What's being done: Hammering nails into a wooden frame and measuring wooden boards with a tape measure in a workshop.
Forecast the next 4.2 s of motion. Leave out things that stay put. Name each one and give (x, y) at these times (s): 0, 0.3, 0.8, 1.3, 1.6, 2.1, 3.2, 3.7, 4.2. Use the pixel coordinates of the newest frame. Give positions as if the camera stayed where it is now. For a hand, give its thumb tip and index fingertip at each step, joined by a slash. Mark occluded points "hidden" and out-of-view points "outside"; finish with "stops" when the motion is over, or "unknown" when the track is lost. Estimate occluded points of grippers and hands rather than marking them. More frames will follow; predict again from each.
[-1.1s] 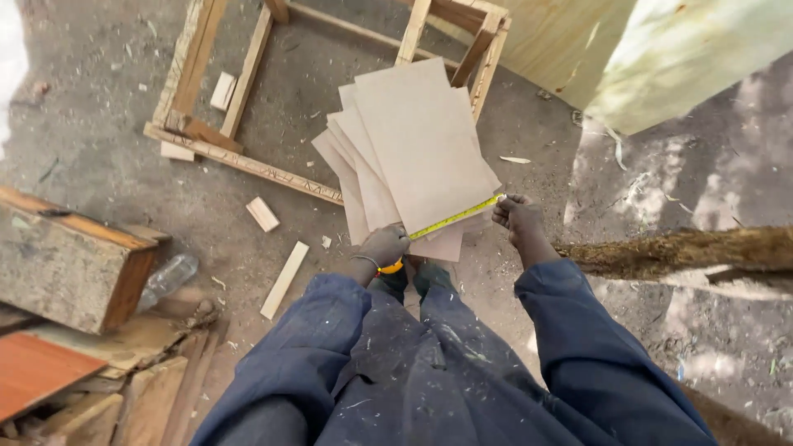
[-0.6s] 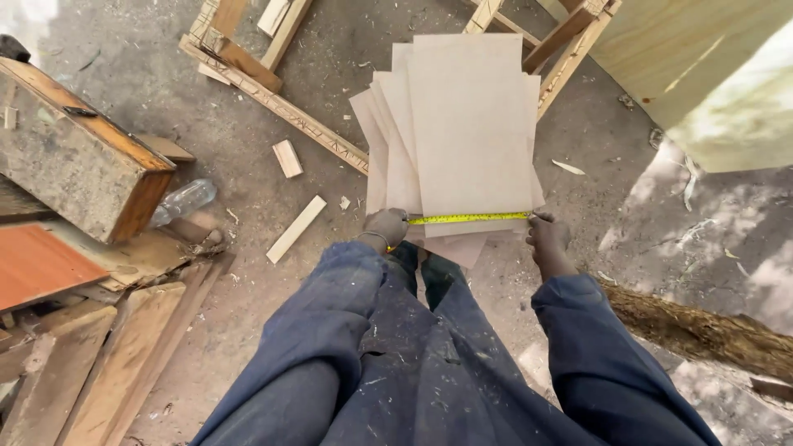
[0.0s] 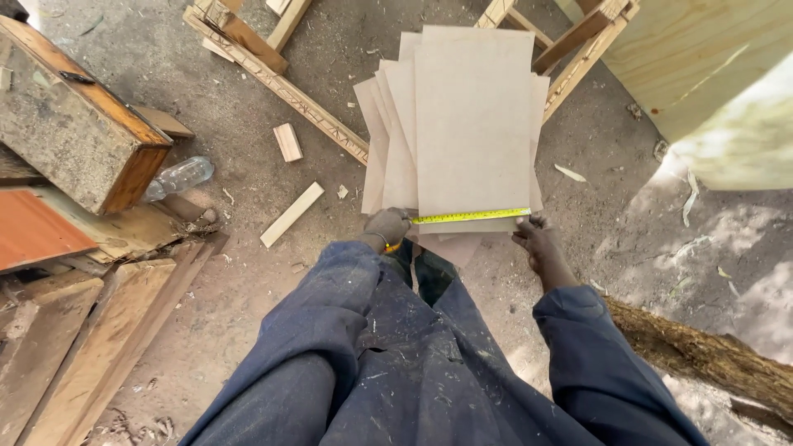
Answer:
yellow tape measure: (394, 242) (407, 248) (403, 240) (359, 253) (303, 225) (241, 122) (400, 210) (339, 197) (251, 178)
plain beige rectangular board: (475, 129) (475, 140) (469, 137) (380, 134) (284, 109) (227, 9) outside stops
beige board with brown streak: hidden hidden hidden (478, 122) (478, 122) (478, 122) (464, 136) (410, 144) (275, 98)
left hand: (410, 222)/(412, 223) (418, 218)/(413, 219) (403, 216)/(401, 213) (346, 236)/(351, 235) (286, 210)/(291, 213) (225, 107)/(233, 107) (395, 186)/(406, 190) (333, 171)/(346, 175) (238, 158)/(249, 154)
right hand: (518, 218)/(530, 216) (516, 217)/(522, 215) (504, 208)/(506, 209) (433, 195)/(441, 190) (339, 145)/(351, 142) (283, 64)/(301, 63) (510, 200)/(525, 209) (412, 223)/(424, 217) (322, 141)/(339, 130)

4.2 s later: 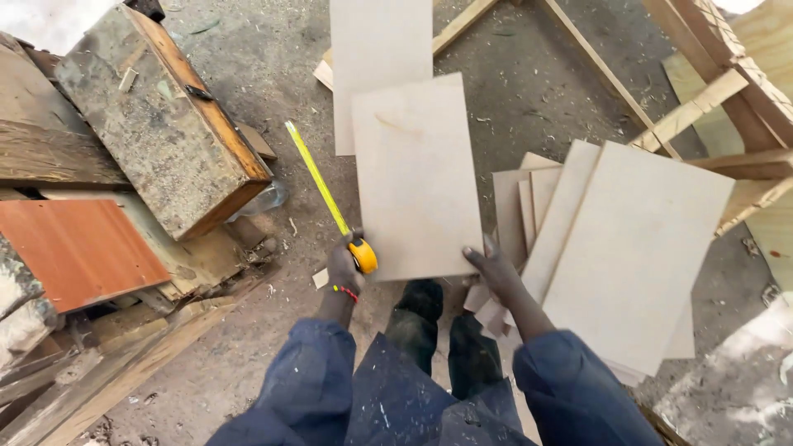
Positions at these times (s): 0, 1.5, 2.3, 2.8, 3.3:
yellow tape measure: (362, 255) (315, 124) (362, 157) (514, 265) (516, 279)
beige board with brown streak: (415, 178) (383, 79) stops
left hand: (354, 231)/(365, 228) (318, 124)/(324, 125) (372, 147)/(370, 155) (529, 262)/(522, 270) (537, 270)/(531, 271)
right hand: (461, 242)/(474, 227) (491, 290)/(486, 283) (521, 284)/(516, 279) (681, 286)/(682, 278) (676, 309)/(682, 302)

